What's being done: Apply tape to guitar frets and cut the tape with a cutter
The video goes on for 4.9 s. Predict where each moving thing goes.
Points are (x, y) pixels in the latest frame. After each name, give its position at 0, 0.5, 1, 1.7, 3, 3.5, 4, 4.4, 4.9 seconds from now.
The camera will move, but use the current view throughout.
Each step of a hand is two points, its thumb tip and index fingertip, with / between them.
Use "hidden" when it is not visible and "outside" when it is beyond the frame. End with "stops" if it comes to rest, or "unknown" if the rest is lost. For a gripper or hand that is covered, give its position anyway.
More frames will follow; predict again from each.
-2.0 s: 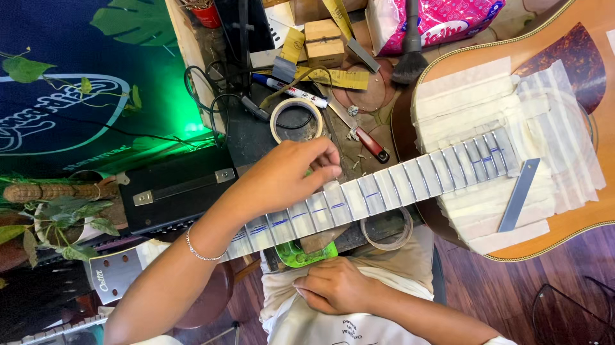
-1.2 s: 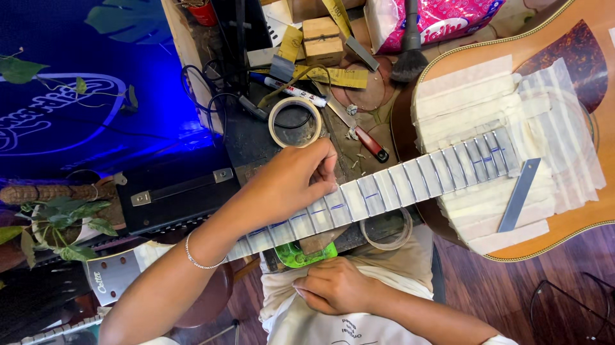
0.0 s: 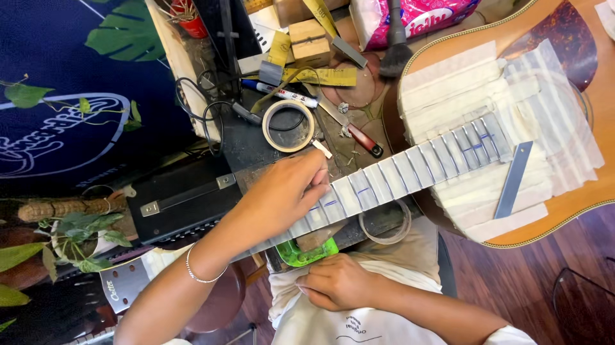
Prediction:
masking tape strip with blue mark: (332, 204) (335, 210) (345, 226) (355, 242) (356, 254) (335, 219) (334, 203) stops
left hand: (322, 189)/(310, 185) (327, 197)/(317, 199) (332, 243)/(346, 249) (373, 278)/(373, 277) (366, 276)/(354, 290) (327, 207)/(317, 196) (325, 183)/(323, 171) (324, 182)/(323, 166) (326, 185)/(330, 165)
right hand: (305, 288)/(300, 282) (357, 223)/(365, 198) (356, 224)/(365, 194) (356, 241)/(353, 205) (358, 248)/(350, 245) (348, 238)/(351, 216) (346, 223)/(357, 219) (344, 222)/(357, 218) (346, 225)/(362, 222)

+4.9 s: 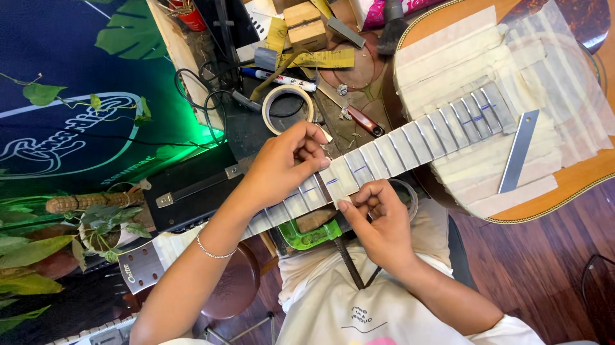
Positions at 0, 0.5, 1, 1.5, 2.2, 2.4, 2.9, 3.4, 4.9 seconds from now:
left hand: (323, 163)/(326, 143) (321, 169)/(329, 153) (323, 166)/(325, 145) (321, 160)/(320, 140) (322, 160)/(319, 142) (322, 162)/(320, 143) (318, 166)/(319, 144) (321, 173)/(325, 150) (333, 169)/(334, 154)
right hand: (345, 203)/(362, 200) (346, 204)/(360, 198) (346, 204)/(361, 201) (347, 201)/(363, 201) (347, 202)/(364, 205) (346, 202)/(363, 205) (347, 203)/(364, 203) (355, 201)/(366, 168) (344, 204)/(358, 174)

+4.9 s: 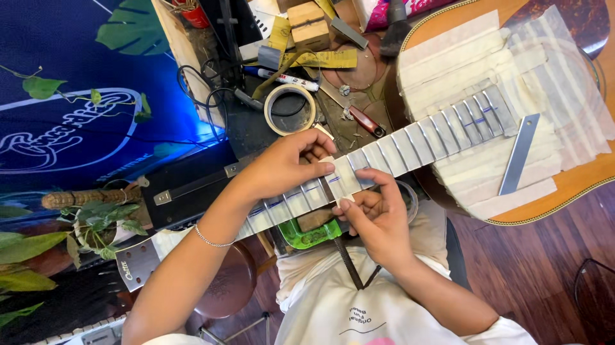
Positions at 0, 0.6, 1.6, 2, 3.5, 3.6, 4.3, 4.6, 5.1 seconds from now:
left hand: (335, 168)/(335, 154) (331, 166)/(335, 153) (327, 168)/(335, 161) (329, 183)/(334, 162) (342, 204)/(338, 159) (340, 199)/(336, 163) (332, 180)/(327, 165) (324, 167)/(324, 166) (328, 175)/(335, 156)
right hand: (344, 203)/(359, 173) (341, 203)/(358, 180) (343, 205)/(361, 184) (343, 206)/(360, 185) (344, 209)/(359, 181) (345, 208)/(359, 181) (350, 210)/(363, 178) (369, 216)/(382, 183) (509, 168)/(547, 152)

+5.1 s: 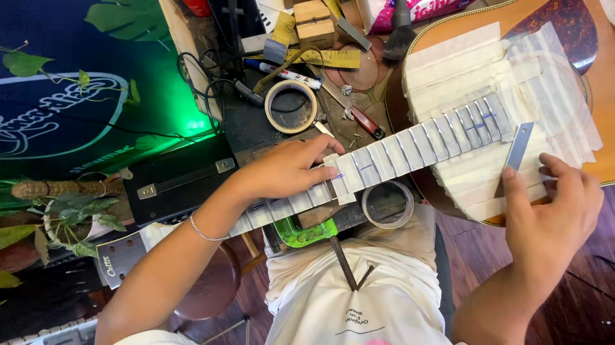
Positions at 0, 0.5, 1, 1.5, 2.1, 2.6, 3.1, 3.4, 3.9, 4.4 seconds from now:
masking tape strip with blue mark: (339, 179) (341, 178) (342, 178) (342, 178) (324, 176) (338, 179) (349, 177) (346, 176) (351, 174) (346, 174)
steel cutter blade: (515, 157) (522, 154) (519, 152) (536, 149) (557, 157) (511, 152) (360, 187) (341, 183) (327, 185) (323, 186)
left hand: (335, 173)/(341, 154) (336, 167)/(342, 159) (327, 158)/(321, 168) (334, 160)/(333, 161) (320, 164)/(313, 161) (331, 159)/(322, 160) (339, 150)/(342, 155) (337, 152)/(339, 153) (333, 136)/(343, 135) (322, 136)/(335, 133)
right hand: (508, 173)/(543, 159) (510, 164)/(530, 158) (512, 160)/(542, 143) (523, 162)/(542, 151) (531, 172)/(537, 161) (496, 168)/(495, 153) (370, 202)/(366, 179) (356, 194)/(347, 169) (352, 194)/(335, 166) (349, 194)/(331, 168)

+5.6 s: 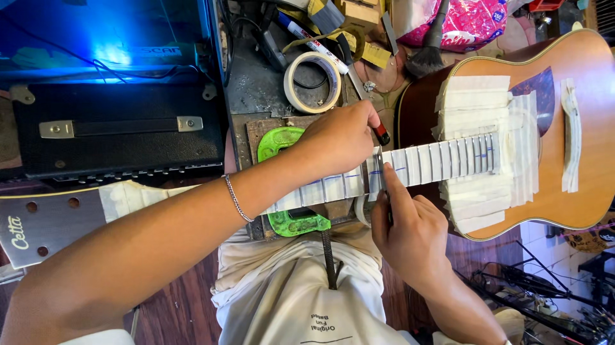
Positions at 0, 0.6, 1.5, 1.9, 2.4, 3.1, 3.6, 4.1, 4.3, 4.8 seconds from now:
steel cutter blade: (382, 180) (381, 178) (385, 205) (398, 222) (396, 184) (387, 175) (382, 174) (381, 177) (385, 186) (388, 209)
left hand: (365, 128)/(375, 130) (365, 128)/(374, 129) (363, 129)/(373, 128) (384, 140)/(377, 136) (374, 189)/(378, 189) (379, 195)/(378, 196) (372, 200)/(371, 194) (371, 201)/(369, 196) (372, 200)/(374, 196) (379, 195)/(378, 194)
right hand: (388, 195)/(384, 167) (389, 195)/(383, 168) (388, 236)/(388, 208) (397, 237)/(404, 214) (395, 197)/(397, 175) (390, 192)/(388, 168) (383, 192)/(387, 170) (379, 198)/(386, 170) (383, 211)/(387, 185) (387, 231)/(392, 211)

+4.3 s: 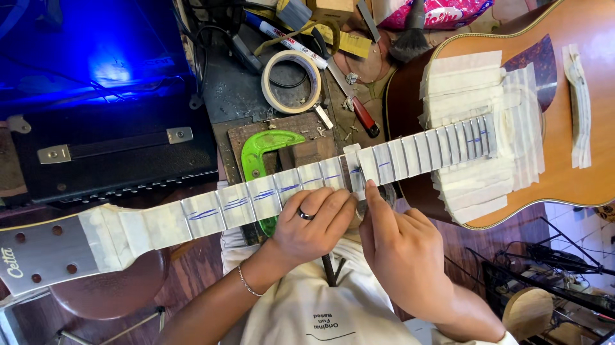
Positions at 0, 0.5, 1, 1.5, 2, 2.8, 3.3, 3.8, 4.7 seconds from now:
steel cutter blade: (366, 185) (372, 209) (386, 225) (375, 213) (373, 212) (377, 213) (381, 244) (400, 238) (361, 177)
left hand: (349, 202)/(353, 197) (357, 196)/(357, 195) (356, 197)/(359, 199) (360, 206)/(365, 196) (359, 203)/(363, 196) (360, 202)/(366, 198) (376, 237)/(378, 232) (389, 256)/(384, 252) (351, 194)/(354, 161)
right hand: (367, 211)/(368, 184) (373, 231)/(375, 211) (390, 248)/(391, 225) (378, 228)/(381, 206) (378, 233)/(380, 211) (380, 231)/(385, 209) (394, 254)/(381, 218) (392, 249)/(387, 242) (367, 203)/(367, 168)

